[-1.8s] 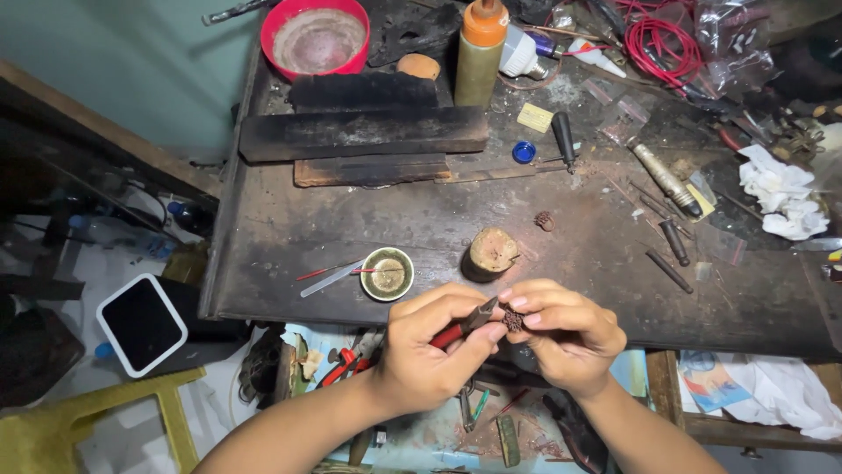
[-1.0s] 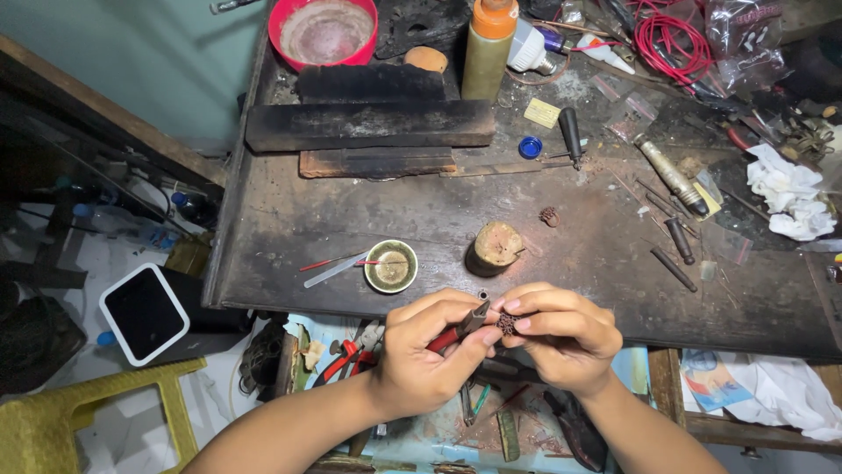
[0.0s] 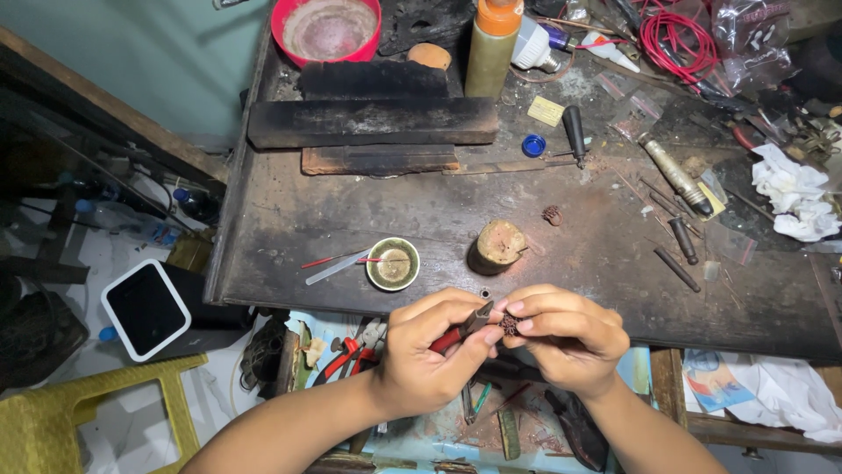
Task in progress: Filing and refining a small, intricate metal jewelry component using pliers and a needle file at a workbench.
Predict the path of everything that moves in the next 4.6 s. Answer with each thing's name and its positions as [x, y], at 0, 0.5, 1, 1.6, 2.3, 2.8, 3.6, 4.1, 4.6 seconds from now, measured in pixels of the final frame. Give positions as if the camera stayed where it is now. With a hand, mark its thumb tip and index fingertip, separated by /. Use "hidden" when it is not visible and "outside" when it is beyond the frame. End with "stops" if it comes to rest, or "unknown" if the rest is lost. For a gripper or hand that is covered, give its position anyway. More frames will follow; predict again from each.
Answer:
red-handled needle-nose pliers: [457, 334] [455, 335] [455, 336] [455, 341] [457, 344] [461, 350] [461, 353] [456, 341] [464, 332]
right hand: [503, 336]/[524, 328] [514, 340]/[527, 325] [504, 339]/[526, 330] [505, 343]/[526, 326] [503, 350]/[526, 326] [510, 350]/[520, 327] [507, 351]/[517, 328] [519, 346]/[522, 319] [526, 352]/[531, 318]

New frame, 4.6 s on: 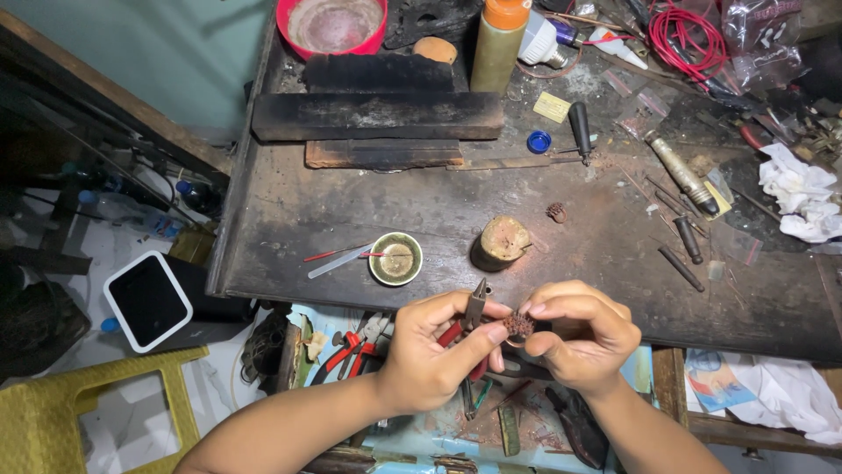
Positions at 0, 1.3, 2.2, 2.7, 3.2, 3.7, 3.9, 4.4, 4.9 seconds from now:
red-handled needle-nose pliers: [468, 327] [475, 329] [486, 336] [476, 369] [469, 395] [462, 416] stops
ornate copper cluster ring: [518, 327] [516, 326] [522, 325] [539, 320] [560, 268] [525, 298] [522, 299] [490, 266] [492, 274]
left hand: [503, 331]/[507, 319] [513, 341]/[518, 314] [509, 332]/[520, 347] [496, 322]/[514, 316] [519, 382]/[510, 373] [512, 329]/[504, 310] [507, 326]/[508, 311] [488, 283]/[489, 282] [487, 293]/[487, 289]
right hand: [530, 347]/[535, 314] [526, 347]/[530, 319] [521, 351]/[528, 310] [556, 325]/[561, 295] [563, 283]/[568, 257] [526, 319]/[546, 277] [519, 321]/[542, 278] [667, 226]/[678, 213] [553, 226]/[553, 209]

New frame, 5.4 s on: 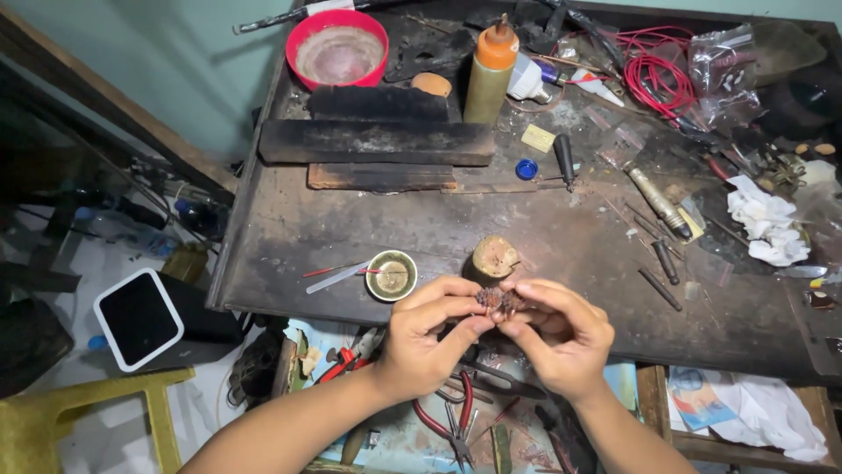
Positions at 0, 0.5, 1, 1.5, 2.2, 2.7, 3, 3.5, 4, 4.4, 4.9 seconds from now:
ornate copper cluster ring: [507, 304] [510, 301] [510, 303] [513, 304] [515, 307] [510, 314] [510, 315] [517, 316] stops
left hand: [483, 318]/[484, 309] [484, 320]/[471, 303] [487, 324]/[476, 290] [490, 326]/[481, 294] [486, 320]/[482, 294] [489, 326]/[487, 296] [490, 325]/[487, 298] [490, 327]/[484, 296] [494, 331]/[488, 296] stops
right hand: [505, 319]/[518, 290] [504, 322]/[520, 289] [508, 321]/[527, 286] [512, 324]/[524, 297] [510, 323]/[524, 302] [502, 332]/[522, 315] [501, 332]/[520, 313] [504, 333]/[534, 301] [511, 335]/[526, 307] [512, 337]/[527, 308] [506, 335]/[525, 310]

